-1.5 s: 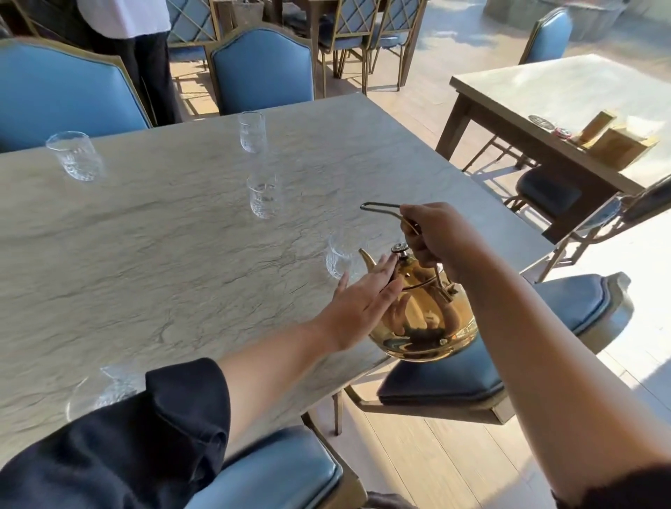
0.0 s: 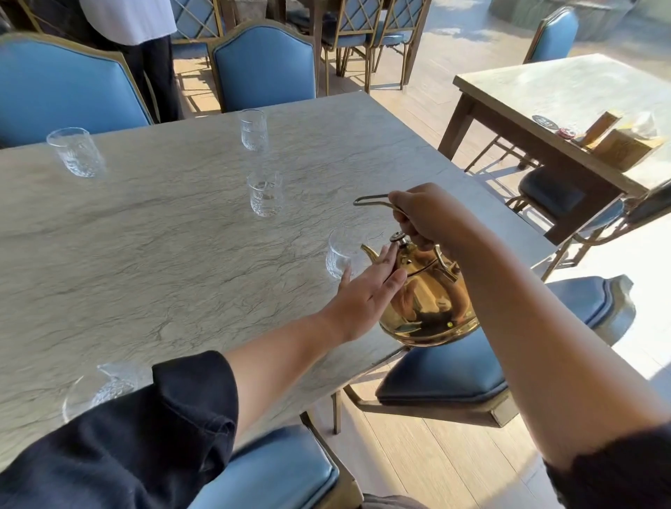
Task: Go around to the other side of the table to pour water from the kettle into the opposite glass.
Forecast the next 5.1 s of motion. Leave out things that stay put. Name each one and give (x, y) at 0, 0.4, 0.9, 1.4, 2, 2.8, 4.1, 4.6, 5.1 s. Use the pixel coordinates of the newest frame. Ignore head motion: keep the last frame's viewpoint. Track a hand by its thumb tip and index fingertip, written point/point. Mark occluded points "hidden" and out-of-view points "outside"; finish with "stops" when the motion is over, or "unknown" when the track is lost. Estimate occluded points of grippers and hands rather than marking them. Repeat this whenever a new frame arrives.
gold metal kettle: (426, 297) (427, 296) (425, 293) (426, 292) (423, 299) (418, 353) hidden hidden hidden
left hand: (403, 271)/(394, 242) (403, 268)/(394, 240) (399, 268)/(392, 239) (399, 268)/(391, 238) (403, 273)/(396, 244) (409, 315)/(407, 276) unknown
right hand: (392, 198)/(397, 222) (390, 195)/(397, 220) (385, 194)/(391, 219) (382, 190)/(391, 219) (397, 195)/(404, 225) (454, 250)/(453, 297) unknown

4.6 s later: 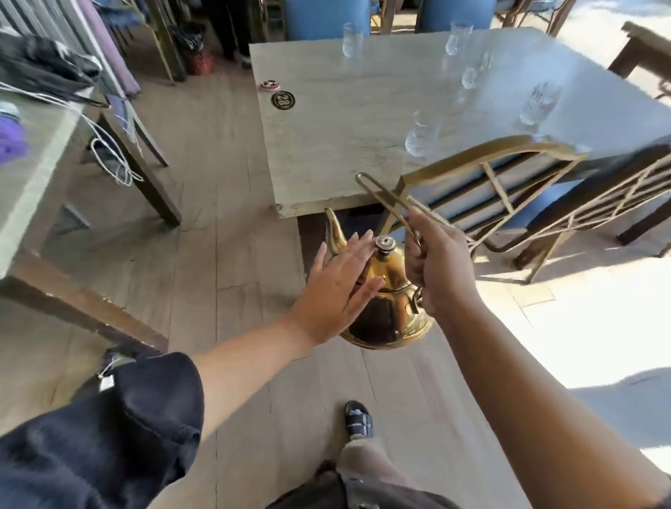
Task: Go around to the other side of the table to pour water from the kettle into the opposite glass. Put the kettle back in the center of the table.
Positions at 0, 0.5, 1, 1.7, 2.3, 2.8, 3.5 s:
gold metal kettle: (385, 299) (287, 169) (269, 94) (337, 46) (379, 41) (407, 48) (413, 55)
left hand: (380, 276)/(377, 234) (283, 156)/(284, 128) (272, 86)/(283, 68) (344, 48)/(359, 32) (386, 51)/(405, 35) (415, 54)/(434, 44) (419, 61)/(439, 47)
right hand: (411, 212)/(416, 248) (297, 98)/(301, 125) (289, 39)/(282, 59) (361, 4)/(349, 22) (406, 8)/(389, 14) (438, 18)/(416, 20) (439, 25)/(424, 30)

